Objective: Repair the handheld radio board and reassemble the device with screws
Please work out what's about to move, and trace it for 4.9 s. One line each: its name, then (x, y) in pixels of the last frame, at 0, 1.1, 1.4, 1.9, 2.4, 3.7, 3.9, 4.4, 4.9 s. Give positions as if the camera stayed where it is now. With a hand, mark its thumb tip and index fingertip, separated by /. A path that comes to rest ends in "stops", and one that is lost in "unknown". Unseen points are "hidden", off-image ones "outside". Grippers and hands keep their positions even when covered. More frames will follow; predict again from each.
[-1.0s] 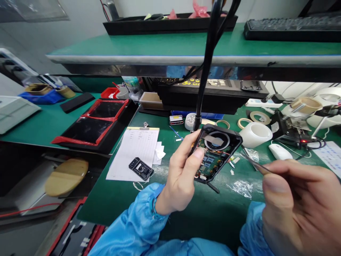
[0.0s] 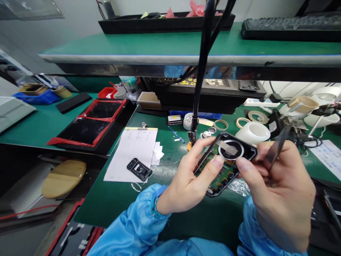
open handheld radio with green circuit board: (224, 164) (223, 163) (226, 164) (230, 166) (228, 162) (217, 170) (228, 168) (240, 221) (226, 232)
metal tweezers: (276, 149) (274, 150) (294, 151) (283, 146) (281, 142) (291, 148) (322, 154) outside (273, 253)
left hand: (226, 156)/(223, 141) (223, 154)/(224, 140) (225, 159)/(231, 136) (226, 166)/(227, 134) (224, 166)/(221, 133) (208, 159)/(218, 134) (201, 212)/(214, 130) unknown
right hand: (232, 154)/(251, 161) (230, 154)/(251, 162) (232, 154)/(260, 160) (223, 155)/(256, 155) (218, 153)/(252, 152) (233, 158)/(270, 158) (251, 158)/(292, 165) (293, 241)/(316, 226) (228, 255)/outside

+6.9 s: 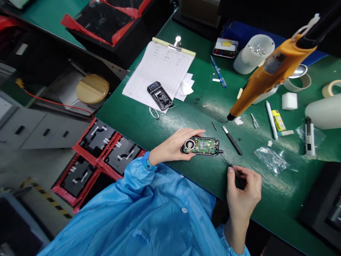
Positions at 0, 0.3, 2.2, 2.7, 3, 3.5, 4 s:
open handheld radio with green circuit board: (201, 146) (202, 147) (224, 152) stops

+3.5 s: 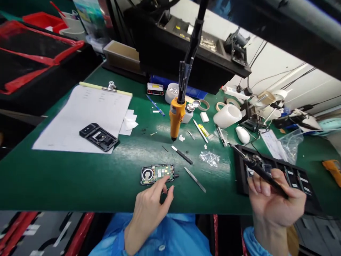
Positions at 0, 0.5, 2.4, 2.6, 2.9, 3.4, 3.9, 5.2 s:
open handheld radio with green circuit board: (158, 174) (158, 174) (158, 168) (158, 165) stops
black soldering iron: (264, 174) hidden (192, 167) (194, 169) (189, 172) (186, 171) (185, 170) (184, 168)
left hand: (172, 185)/(170, 176) (170, 189)/(166, 189) (150, 171)/(150, 181) (151, 169)/(152, 180) stops

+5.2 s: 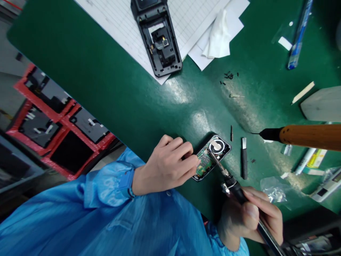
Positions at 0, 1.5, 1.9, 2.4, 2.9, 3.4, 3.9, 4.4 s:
right hand: (247, 198)/(242, 194) (246, 197)/(240, 193) (254, 206)/(243, 201) (247, 198)/(241, 194) (252, 205)/(244, 201) (248, 198)/(241, 195) (249, 199)/(240, 199) (252, 205)/(240, 203)

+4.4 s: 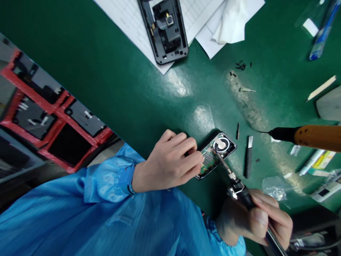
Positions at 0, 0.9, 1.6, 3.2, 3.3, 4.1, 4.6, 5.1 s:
black soldering iron: (249, 201) (248, 201) (247, 199) hidden (273, 218) (262, 220) (256, 213) (254, 209)
thin solder wire: hidden hidden hidden (200, 147) (203, 149) (215, 146) stops
left hand: (200, 152)/(190, 162) (201, 152)/(191, 162) (201, 151)/(191, 161) (193, 148)/(186, 164) (193, 144)/(185, 160) (206, 149)/(197, 154) (204, 145)/(198, 151) (203, 145)/(197, 152)

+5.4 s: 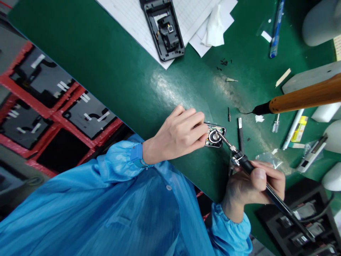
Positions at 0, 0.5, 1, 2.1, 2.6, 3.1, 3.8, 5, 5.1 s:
black soldering iron: (254, 173) (250, 170) (250, 170) (253, 171) (253, 170) (252, 169) (292, 188) hidden hidden
thin solder wire: (211, 125) (210, 125) (211, 126) (211, 126) (212, 127) (212, 127) (211, 134) hidden hidden
left hand: (205, 127)/(198, 135) (205, 127)/(198, 135) (204, 127)/(199, 134) (206, 128)/(197, 135) (206, 129)/(197, 135) (206, 128)/(198, 136) (204, 131)/(196, 139) (192, 141)/(192, 147) (197, 143)/(193, 146)
right hand: (255, 167)/(250, 165) (251, 161)/(246, 162) (252, 163)/(247, 163) (256, 165)/(249, 164) (255, 163)/(249, 163) (253, 163)/(249, 163) (312, 196)/(293, 191) unknown

